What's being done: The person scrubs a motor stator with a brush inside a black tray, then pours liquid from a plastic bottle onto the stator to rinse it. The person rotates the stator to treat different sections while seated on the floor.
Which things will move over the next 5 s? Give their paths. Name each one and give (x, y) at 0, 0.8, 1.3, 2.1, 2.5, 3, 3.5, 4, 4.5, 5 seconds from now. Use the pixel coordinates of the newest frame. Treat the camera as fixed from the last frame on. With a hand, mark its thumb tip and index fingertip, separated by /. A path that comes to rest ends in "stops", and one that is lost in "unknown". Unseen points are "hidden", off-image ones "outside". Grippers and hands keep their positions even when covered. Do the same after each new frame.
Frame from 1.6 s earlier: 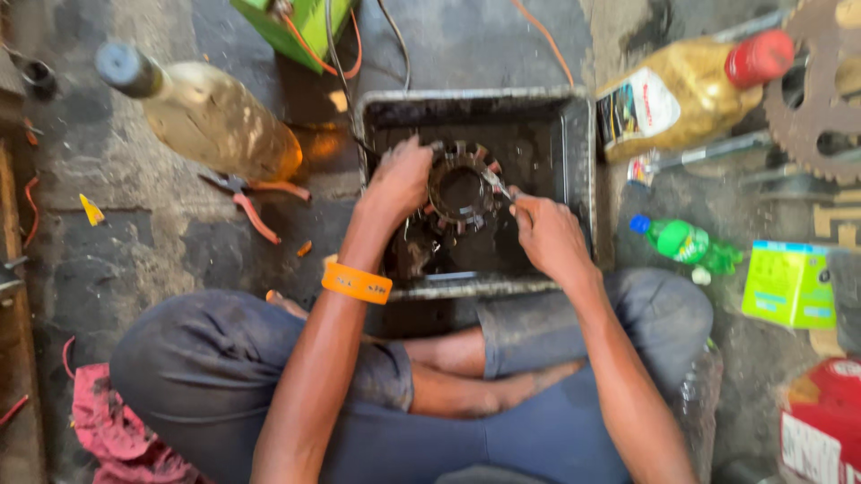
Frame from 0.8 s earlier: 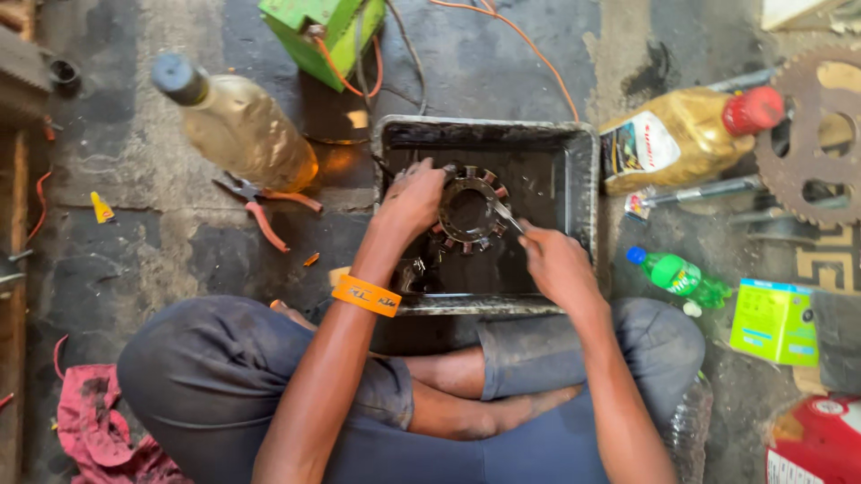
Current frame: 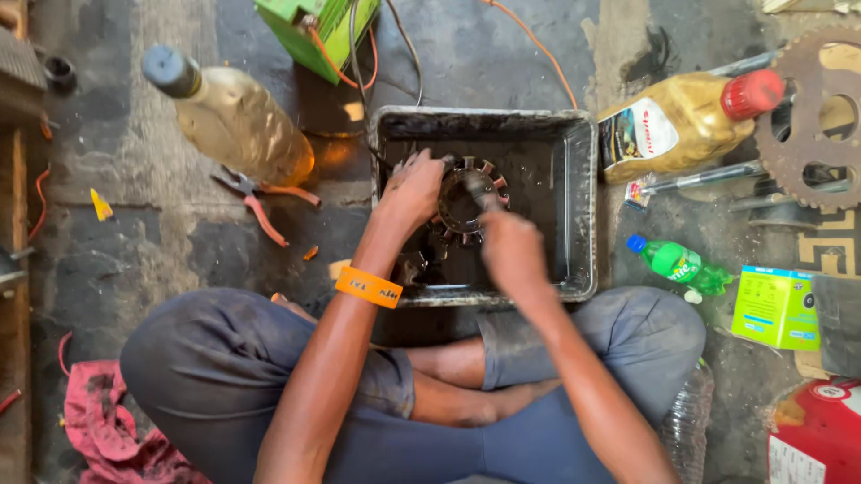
toothbrush with pale handle: (490, 206) (479, 218) (491, 195) (468, 226) (473, 222) (510, 239) (523, 243) (506, 243) (520, 236) (514, 195)
right hand: (497, 219)/(487, 216) (480, 217)/(473, 207) (487, 214)/(483, 209) (473, 228)/(464, 212) (482, 233)/(476, 215) (516, 255)/(506, 252) (527, 254)/(526, 252) (519, 249)/(515, 242) (530, 245)/(520, 244) (521, 209)/(518, 203)

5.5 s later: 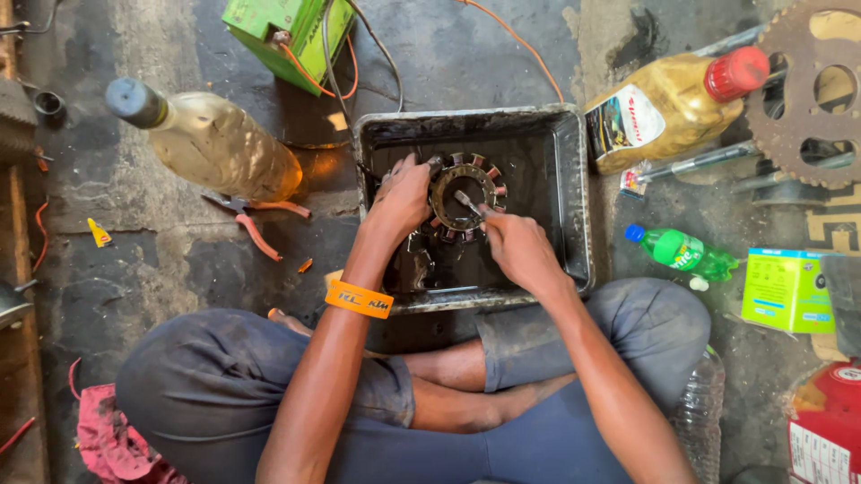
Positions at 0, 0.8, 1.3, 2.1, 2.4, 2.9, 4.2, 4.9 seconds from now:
toothbrush with pale handle: (480, 212) (487, 201) (489, 191) (498, 193) (493, 187) (492, 186) (508, 183) (549, 296)
left hand: (426, 198)/(427, 174) (457, 186)/(440, 175) (455, 190)/(434, 187) (454, 193)/(434, 187) (449, 187)/(430, 174) (449, 189)/(431, 182) (449, 182)/(432, 168) (455, 201)/(457, 181)
right hand: (484, 218)/(482, 212) (488, 210)/(484, 198) (491, 208)/(490, 213) (505, 206)/(497, 211) (503, 202)/(497, 184) (499, 203)/(493, 195) (520, 202)/(515, 182) (559, 335)/(566, 303)

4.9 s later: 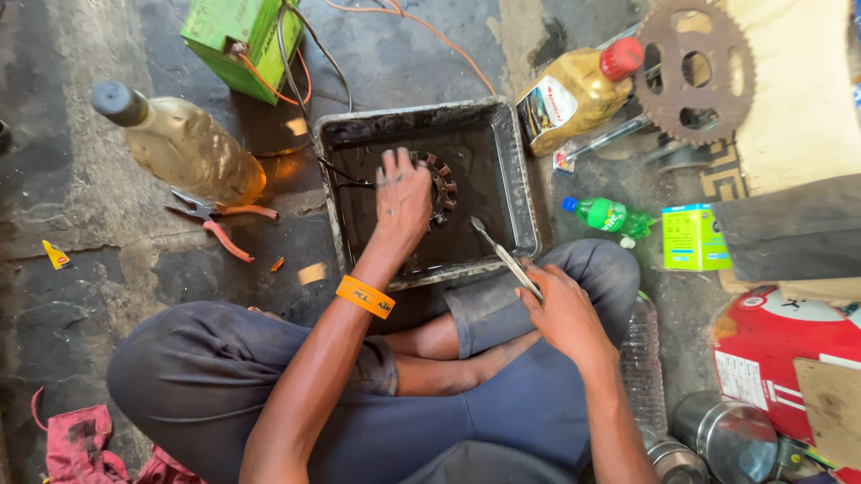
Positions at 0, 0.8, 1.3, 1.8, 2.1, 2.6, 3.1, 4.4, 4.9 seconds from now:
ring-shaped motor stator with copper coils: (428, 190) (419, 164) (416, 183) (408, 183) (386, 169) (422, 169) (424, 169) (422, 172) (415, 162)
toothbrush with pale handle: (509, 259) (487, 255) stops
large clear plastic bottle with blue cap: (191, 151) (191, 151) (199, 151) (212, 145) (466, 110) (659, 115) (590, 121) (566, 120) (578, 128)
left hand: (417, 187)/(417, 170) (449, 208)/(440, 197) (458, 201)/(445, 195) (462, 190)/(441, 187) (450, 171)/(427, 176) (432, 168)/(415, 176) (431, 171)/(416, 176) (430, 177)/(423, 169) (422, 167)/(414, 170)
right hand: (521, 289)/(523, 262) (346, 200)/(309, 200) (231, 153)/(170, 187) (261, 162)/(204, 183) (509, 145)/(438, 132) (672, 141)/(653, 124) (538, 149)/(608, 106) (529, 148)/(574, 110) (568, 159)/(606, 123)

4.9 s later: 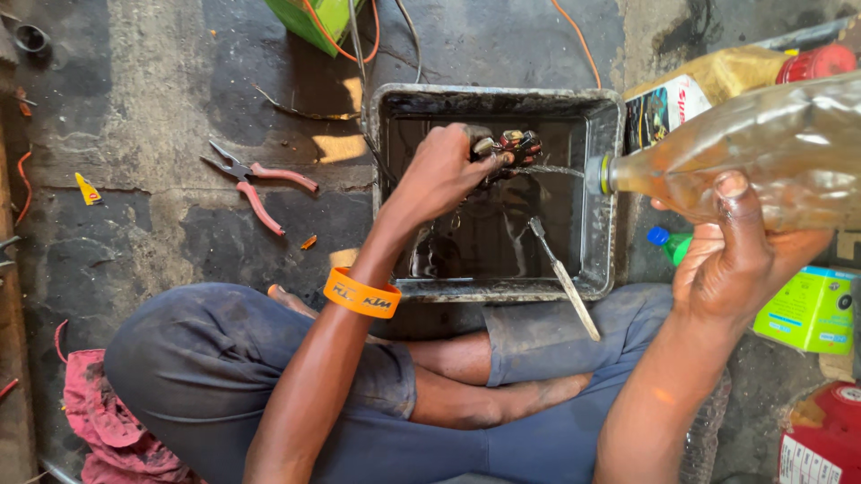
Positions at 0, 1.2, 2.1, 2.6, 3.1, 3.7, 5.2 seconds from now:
ring-shaped motor stator with copper coils: (498, 149) (499, 149) (485, 145) (491, 174) (498, 181) (509, 184) (488, 168)
large clear plastic bottle with blue cap: (753, 155) (715, 162) (654, 152) (842, 172) (757, 153) (726, 174) (705, 177)
left hand: (505, 159)/(494, 158) (520, 162)/(497, 171) (480, 154)/(481, 147) (471, 160)/(484, 140) (487, 137)/(506, 133) (508, 147)/(526, 145) (473, 122)/(487, 122)
right hand: (728, 197)/(795, 152) (675, 183)/(732, 141) (681, 150)/(667, 129) (823, 218)/(796, 175) (646, 188)/(688, 154) (636, 206)/(688, 166) (637, 224)/(725, 171)

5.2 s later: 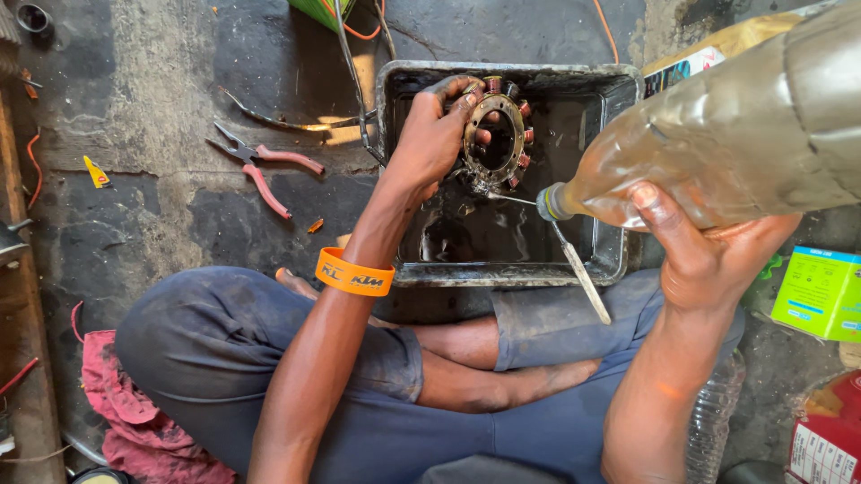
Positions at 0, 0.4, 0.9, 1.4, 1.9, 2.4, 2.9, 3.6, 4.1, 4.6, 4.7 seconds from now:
ring-shaped motor stator with copper coils: (494, 140) (491, 137) (480, 112) (493, 121) (489, 149) (493, 159) (494, 158) (487, 152) (497, 142) (503, 145) (504, 146)
large clear plastic bottle with blue cap: (727, 141) (731, 139) (752, 130) (770, 148) (774, 146) (710, 146) (731, 144) (734, 129) (756, 147) (748, 142) (756, 135)
left hand: (477, 89)/(493, 90) (476, 87)/(492, 89) (506, 122)/(507, 99) (499, 108)/(503, 88) (474, 110)/(489, 112) (488, 117)/(502, 122) (488, 115)/(499, 121) (495, 124)/(501, 129) (524, 154)/(520, 157) (519, 164)/(523, 142) (518, 165)/(522, 141)
right hand: (649, 194)/(751, 135) (658, 193)/(762, 137) (729, 172)/(778, 112) (841, 188)/(825, 140) (803, 195)/(820, 142) (631, 190)/(742, 136) (676, 187)/(775, 146) (703, 174)/(767, 122) (730, 178)/(828, 149) (707, 175)/(798, 146) (710, 167)/(798, 144)

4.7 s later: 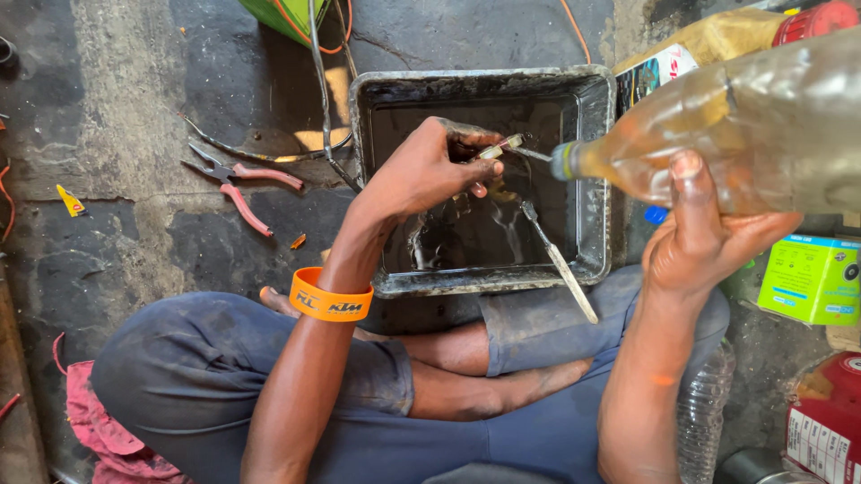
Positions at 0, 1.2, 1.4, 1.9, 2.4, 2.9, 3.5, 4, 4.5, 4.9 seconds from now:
ring-shaped motor stator with copper coils: (484, 152) (476, 171) (480, 171) (480, 175) (476, 164) (473, 147) (456, 153) (457, 146) (463, 145) (465, 147)
large clear plastic bottle with blue cap: (733, 132) (761, 127) (734, 124) (740, 126) (746, 120) (749, 119) (761, 125) (732, 137) stops
left hand: (499, 170)/(502, 146) (476, 129)/(494, 134) (483, 131)/(497, 141) (482, 127)/(500, 134) (472, 116)/(489, 135) (481, 128)/(494, 128) (492, 191)/(495, 144) (497, 195)/(497, 147) (499, 197)/(497, 155) (501, 199)/(500, 161)
right hand: (689, 165)/(774, 139) (705, 152)/(765, 117) (695, 170)/(771, 132) (705, 158)/(779, 118) (704, 150)/(768, 122) (738, 156)/(758, 109) (793, 158)/(779, 132) (688, 177)/(808, 148) (692, 175)/(793, 146) (694, 170)/(786, 142)

